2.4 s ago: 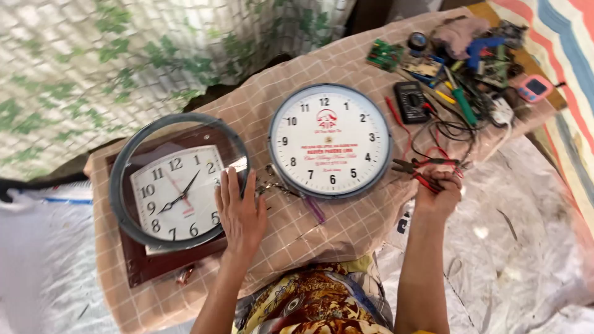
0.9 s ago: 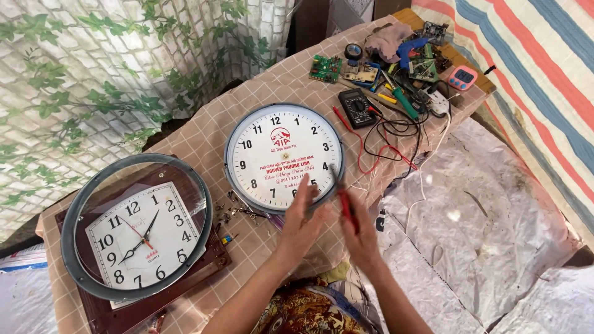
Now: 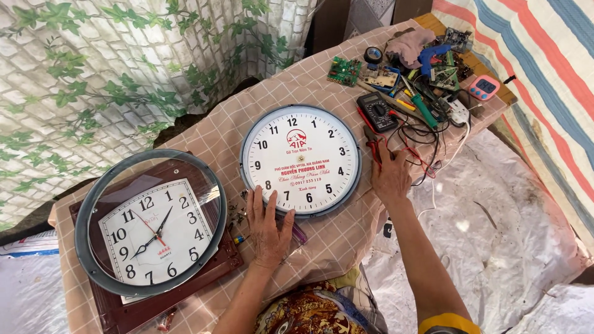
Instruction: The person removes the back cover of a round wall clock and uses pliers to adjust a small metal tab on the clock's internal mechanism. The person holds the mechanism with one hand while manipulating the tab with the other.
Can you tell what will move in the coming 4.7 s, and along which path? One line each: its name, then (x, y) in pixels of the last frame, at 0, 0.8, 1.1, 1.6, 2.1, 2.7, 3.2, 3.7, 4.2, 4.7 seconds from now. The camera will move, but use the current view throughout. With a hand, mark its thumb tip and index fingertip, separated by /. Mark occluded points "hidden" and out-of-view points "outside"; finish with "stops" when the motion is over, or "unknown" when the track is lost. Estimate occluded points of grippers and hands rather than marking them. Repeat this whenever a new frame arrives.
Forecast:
round white AIA wall clock: (301, 160) (301, 160) (301, 160) (301, 162) (304, 162) (296, 167) (288, 174) (285, 184) (277, 188) (239, 179)
left hand: (294, 211)/(276, 192) (287, 208)/(267, 191) (266, 204)/(242, 189) (258, 188)/(241, 168) (257, 186)/(243, 164) (247, 193)/(219, 167) (242, 196)/(218, 177) (235, 207)/(211, 187) (230, 210)/(205, 188) (199, 219)/(163, 199)
right hand: (373, 164)/(380, 145) (371, 160)/(373, 148) (349, 167)/(358, 151) (355, 169)/(360, 150) (358, 170)/(363, 152) (354, 176)/(359, 157) (348, 182)/(350, 165) (296, 201)/(293, 182) (295, 199)/(291, 179) (321, 182)/(327, 162)

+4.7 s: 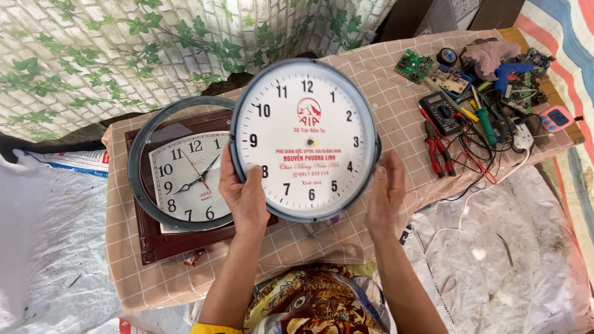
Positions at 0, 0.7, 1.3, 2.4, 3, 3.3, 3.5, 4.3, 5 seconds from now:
round white AIA wall clock: (305, 141) (291, 133) (337, 148) (193, 151) (202, 158) (204, 162) stops
left hand: (258, 169)/(230, 141) (251, 182)/(231, 165) (289, 220)/(295, 205) (150, 183)/(122, 179) (151, 196)/(116, 186) (153, 206)/(130, 189) (154, 207)/(131, 190) (149, 202)/(127, 185) (322, 179)/(310, 153)
right hand: (382, 166)/(391, 149) (347, 157)/(333, 152) (320, 158)/(310, 156) (302, 172)/(283, 155) (311, 181)/(296, 173) (338, 184)/(324, 178) (358, 177)/(347, 168) (344, 157)/(357, 130) (345, 158)/(363, 132)

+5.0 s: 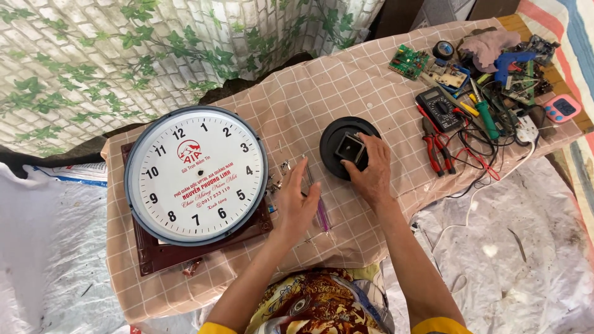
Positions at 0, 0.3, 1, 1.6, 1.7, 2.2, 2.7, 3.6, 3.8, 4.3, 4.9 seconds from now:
round black back cover: (349, 148) (336, 160) (314, 134) (349, 144) stops
black clock mechanism with red battery: (355, 150) (347, 156) (351, 150) (379, 162) (375, 161) (367, 160) (362, 159) (354, 165) (351, 168) (341, 170) (341, 177)
left hand: (317, 184)/(305, 158) (313, 168)/(314, 156) (299, 153)/(291, 144) (329, 143)/(320, 128) (333, 148)/(321, 130) (375, 174)/(366, 149) (357, 158)/(358, 150) (346, 157)/(351, 152) (342, 162)/(349, 155) (353, 191)/(340, 152) (348, 193)/(346, 158)
right hand: (342, 160)/(360, 133) (335, 174)/(353, 144) (345, 163)/(359, 134) (365, 172)/(390, 144) (363, 172)/(386, 144) (360, 170)/(383, 140) (359, 174)/(384, 148) (344, 177)/(362, 152) (340, 183)/(359, 156) (351, 177)/(351, 162) (350, 180)/(344, 169)

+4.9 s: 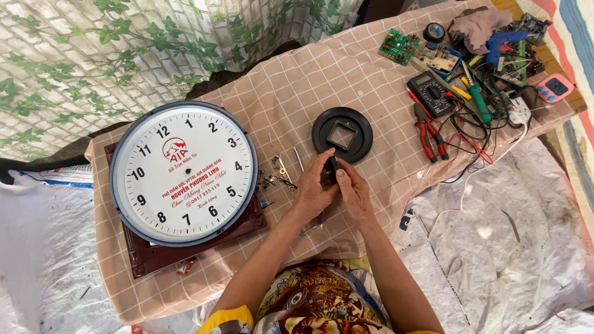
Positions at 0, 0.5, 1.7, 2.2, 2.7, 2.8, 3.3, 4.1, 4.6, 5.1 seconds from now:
black clock mechanism with red battery: (330, 168) (334, 170) (329, 165) (320, 160) (319, 155) (319, 156) (321, 168) (320, 167) (319, 172) (318, 172)
left hand: (339, 184)/(335, 149) (341, 180)/(337, 148) (316, 152)/(332, 148) (313, 157)/(327, 142) (321, 159)/(325, 141) (313, 153)/(323, 139) (306, 149)/(326, 142) (316, 149)/(327, 145) (317, 151)/(326, 152) (320, 151)/(325, 160)
right hand: (339, 171)/(334, 160) (340, 171)/(336, 160) (320, 180)/(336, 147) (334, 157)/(330, 147) (330, 155)/(326, 140) (330, 155)/(328, 139) (313, 182)/(318, 149) (327, 167)/(323, 155) (320, 168)/(319, 153) (325, 170)/(321, 154)

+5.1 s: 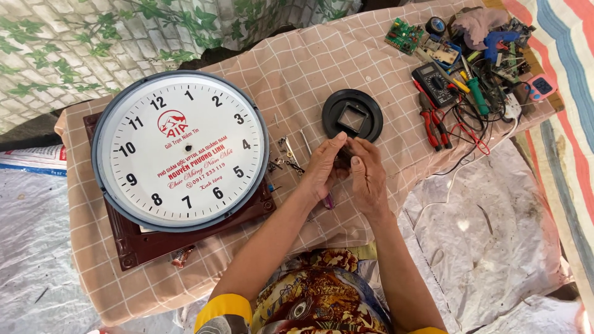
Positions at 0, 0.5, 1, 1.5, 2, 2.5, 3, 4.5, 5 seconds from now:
small translucent mechanism lid: hidden hidden hidden hidden hidden hidden hidden (344, 155) (365, 150)
left hand: (344, 136)/(345, 146) (347, 137)/(347, 144) (351, 138)/(345, 146) (359, 138)/(350, 146) (355, 134)/(349, 144) (355, 135)/(346, 145) (355, 136)/(345, 147) (332, 141)/(348, 130) (329, 138)/(349, 131)
right hand: (357, 155)/(350, 139) (352, 157)/(350, 146) (353, 157)/(352, 145) (362, 158)/(359, 151) (355, 160)/(353, 147) (354, 160)/(355, 145) (356, 159)/(355, 144) (337, 162)/(347, 141) (371, 148)/(365, 135)

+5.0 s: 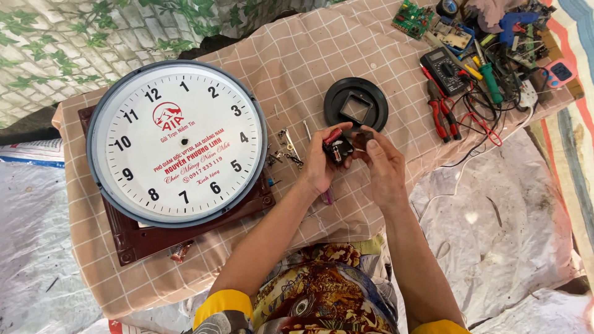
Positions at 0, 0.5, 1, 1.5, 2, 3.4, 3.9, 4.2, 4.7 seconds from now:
black clock mechanism with red battery: (338, 148) (324, 138) (327, 139) (329, 138) (329, 138) (318, 136) (318, 139) (324, 138) (339, 134)
small translucent mechanism lid: (363, 143) (363, 159) (362, 144) stops
small black plate with copper coil: (339, 151) (326, 142) (328, 143) (329, 143) (329, 144) (350, 151) (337, 156) (338, 154) hidden
left hand: (326, 129)/(348, 123) (310, 122)/(332, 115) (313, 119)/(337, 111) (315, 119)/(335, 114) (314, 119)/(337, 118) (298, 114)/(328, 113) (303, 115)/(327, 114) (319, 119)/(334, 117) (342, 134)/(344, 117)
right hand: (369, 140)/(363, 126) (351, 166)/(367, 142) (368, 154)/(372, 137) (349, 137)/(350, 122) (332, 139)/(335, 124) (352, 152)/(351, 142) (337, 159)/(339, 150) stops

